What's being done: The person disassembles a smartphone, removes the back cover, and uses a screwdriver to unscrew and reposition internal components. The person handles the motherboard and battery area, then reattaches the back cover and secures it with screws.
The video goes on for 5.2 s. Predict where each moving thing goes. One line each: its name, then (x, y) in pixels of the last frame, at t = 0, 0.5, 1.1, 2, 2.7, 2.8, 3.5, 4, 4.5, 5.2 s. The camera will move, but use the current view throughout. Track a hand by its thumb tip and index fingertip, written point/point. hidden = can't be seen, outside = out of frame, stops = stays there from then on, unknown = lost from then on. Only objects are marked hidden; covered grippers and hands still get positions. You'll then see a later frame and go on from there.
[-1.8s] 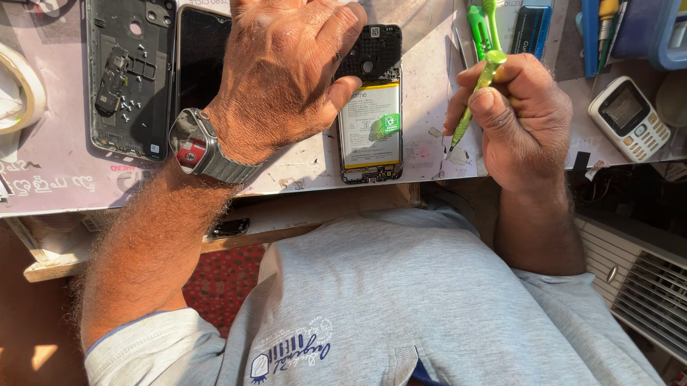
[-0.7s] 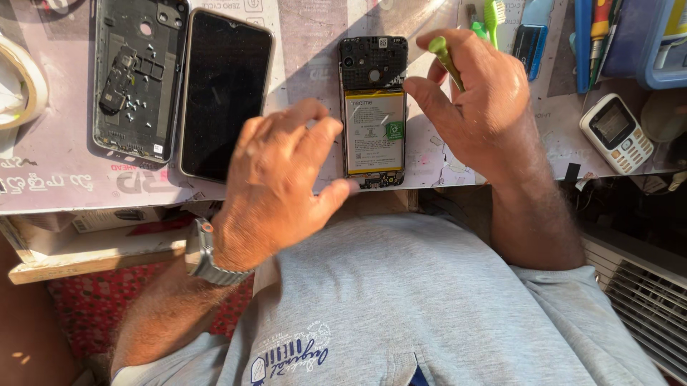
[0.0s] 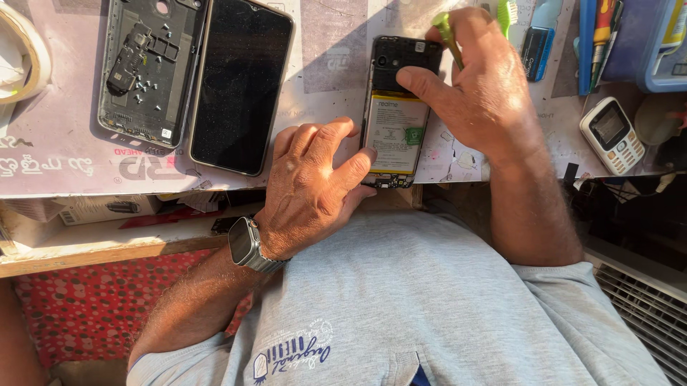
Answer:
opened smartphone with exposed battery: (398, 113) (398, 116) (395, 129) (396, 129) (393, 125) (394, 124) (394, 119) (393, 120) (399, 123) (369, 137)
green precision screwdriver: (452, 43) (488, 48) (494, 60) (492, 66) (489, 64) (490, 63) (475, 57) (448, 59) (434, 50) (381, 71)
black plastic motherboard cover: (404, 62) (404, 70) (406, 83) (406, 85) (404, 81) (406, 80) (399, 70) (394, 71) (397, 73) (373, 69)
left hand: (371, 194)/(372, 153) (368, 129)/(338, 70) (386, 101)/(382, 86) (389, 81)/(384, 81) (394, 89)/(384, 81) (396, 88)/(385, 78) (385, 102)/(354, 34) (385, 202)/(380, 150) (403, 211)/(390, 117) (62, 145)/(23, 136)
right hand: (404, 75)/(436, 37) (426, 83)/(444, 23) (433, 98)/(443, 37) (432, 80)/(424, 69) (432, 75)/(427, 69) (430, 73)/(427, 68) (417, 71)/(421, 47) (410, 80)/(424, 50) (406, 82)/(433, 46) (373, 77)/(393, 44)

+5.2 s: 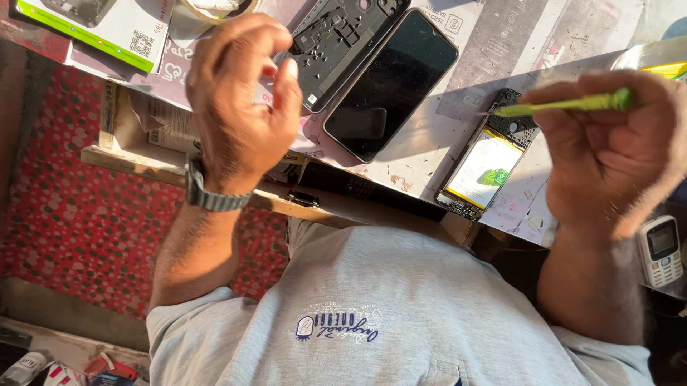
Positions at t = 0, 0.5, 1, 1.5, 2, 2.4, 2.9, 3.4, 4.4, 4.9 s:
green precision screwdriver: (558, 105) (405, 4) outside (389, 1) (449, 13) (518, 27) (583, 98) (595, 137) (593, 148) (589, 149)
left hand: (294, 64)/(290, 45) (302, 26)/(275, 60) (299, 33)/(276, 62) (305, 40)/(287, 41) (312, 40)/(298, 35) (413, 81)/(406, 50) (484, 118)/(482, 101) (503, 136)/(485, 128) (505, 140)/(487, 136) (509, 142)/(487, 138)
right hand: (547, 108)/(583, 89) outside outside outside unknown

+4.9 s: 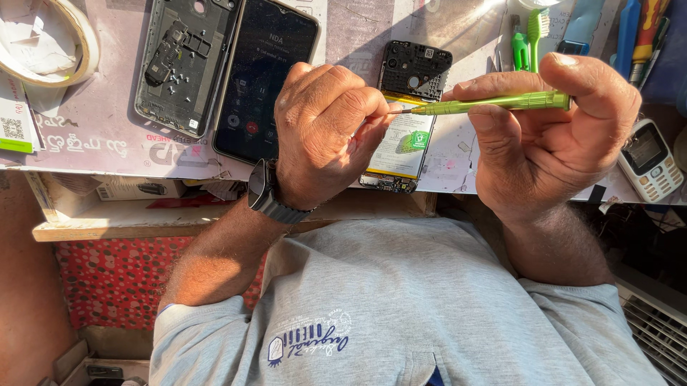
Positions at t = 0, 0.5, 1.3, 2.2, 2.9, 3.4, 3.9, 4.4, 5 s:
opened smartphone with exposed battery: (407, 118) (407, 118) (428, 115) stops
green precision screwdriver: (483, 104) (493, 91) (512, 60) (488, 45) (480, 45) (460, 51) (452, 55) (452, 53) (483, 38)
black plastic motherboard cover: (415, 69) (415, 69) (431, 65) (432, 62) (429, 65) (437, 69) (435, 70) (435, 66) (438, 65)
left hand: (404, 114)/(379, 118) (417, 113)/(391, 87) (431, 168)/(425, 86) (442, 166)/(431, 81) (440, 173)/(429, 84) (433, 152)/(409, 79) (384, 124)/(408, 84) (384, 122)/(410, 82) (391, 124)/(418, 77)
right hand: (484, 109)/(562, 66) (494, 96)/(566, 51) (507, 71)/(566, 21) (482, 56)/(535, 5) (454, 48)/(485, 6) (480, 49)/(484, 50) (485, 56)/(478, 46) (483, 52)/(476, 43) (492, 43)/(482, 36)

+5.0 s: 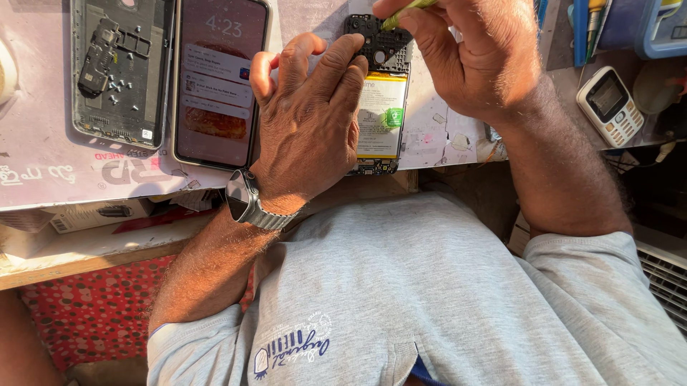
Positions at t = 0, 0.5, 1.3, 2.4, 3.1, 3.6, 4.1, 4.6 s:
opened smartphone with exposed battery: (377, 96) (376, 96) (377, 98) (375, 101) (371, 98) (359, 88) stops
green precision screwdriver: (408, 10) (403, 12) (416, 6) (401, 16) (391, 19) (375, 13) (374, 15) outside
black plastic motherboard cover: (379, 44) (379, 44) (380, 48) (377, 50) (374, 45) (361, 34) stops
left hand: (345, 111)/(360, 60) (347, 109)/(361, 61) (346, 111)/(357, 61) (346, 118)/(356, 62) (347, 108)/(353, 58) (333, 34)/(329, 7) (340, 47)/(343, 6) (341, 59)/(349, 3)
right hand: (418, 14)/(405, 8) (416, 19)/(405, 2) (417, 12)/(414, 2) (390, 35)/(392, 2) (386, 18)/outside (380, 16)/outside (377, 21)/outside outside

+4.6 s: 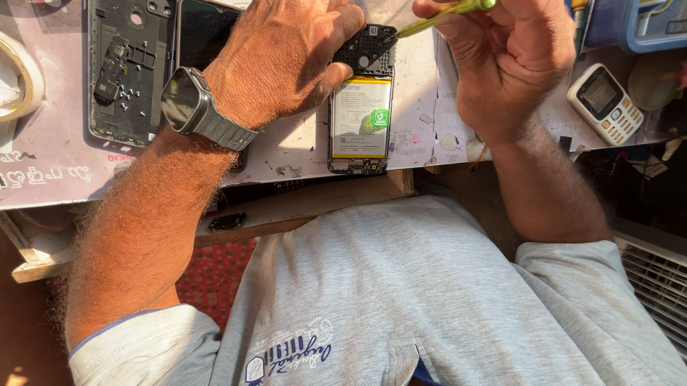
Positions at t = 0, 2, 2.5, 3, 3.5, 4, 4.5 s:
green precision screwdriver: (442, 15) (433, 37) (450, 115) (474, 94) (429, 101) (421, 93) (435, 107)
black plastic motherboard cover: (367, 49) (377, 51) (358, 36) (337, 21) (335, 21) (336, 23) (332, 26)
left hand: (347, 73)/(354, 22) (357, 73)/(331, 40) unknown
right hand: (444, 17)/outside (396, 82)/(413, 39) (426, 96)/(415, 88) (487, 92)/(460, 92) (405, 105)/(409, 84) (395, 104)/(401, 85) (414, 101)/(414, 89)

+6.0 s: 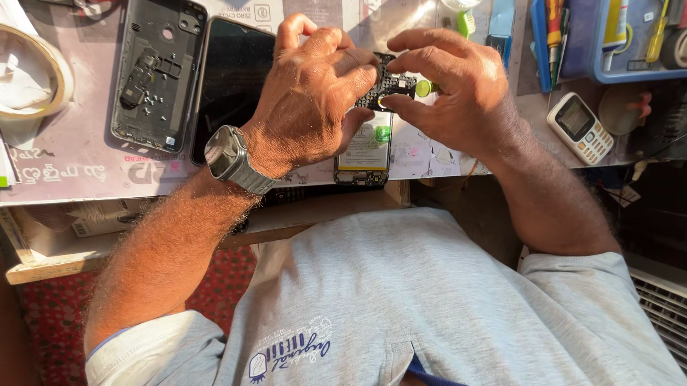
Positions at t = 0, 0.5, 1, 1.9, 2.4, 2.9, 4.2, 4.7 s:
opened smartphone with exposed battery: (367, 127) (367, 127) (367, 127) (367, 127) (372, 127) (370, 125) (374, 125) (383, 120)
green precision screwdriver: (425, 88) (418, 93) (415, 91) (409, 90) (474, 84) (428, 67) (409, 65) hidden
black plastic motherboard cover: (386, 84) (380, 81) (373, 77) (371, 78) (378, 84) (374, 81) (377, 81) (382, 77)
left hand: (367, 113)/(369, 81) (358, 111)/(360, 76) (342, 107)/(339, 64) (345, 107)/(341, 84) (356, 114)/(357, 96) (345, 90)/(356, 95) (353, 100)/(349, 88) (362, 92)/(358, 81)
right hand: (384, 101)/(397, 73) (390, 106)/(391, 72) (392, 104)/(395, 68) (390, 105)/(394, 70) (428, 85)/(436, 76) (409, 75)/(438, 31) (391, 78)/(411, 29) (393, 64)/(406, 21)

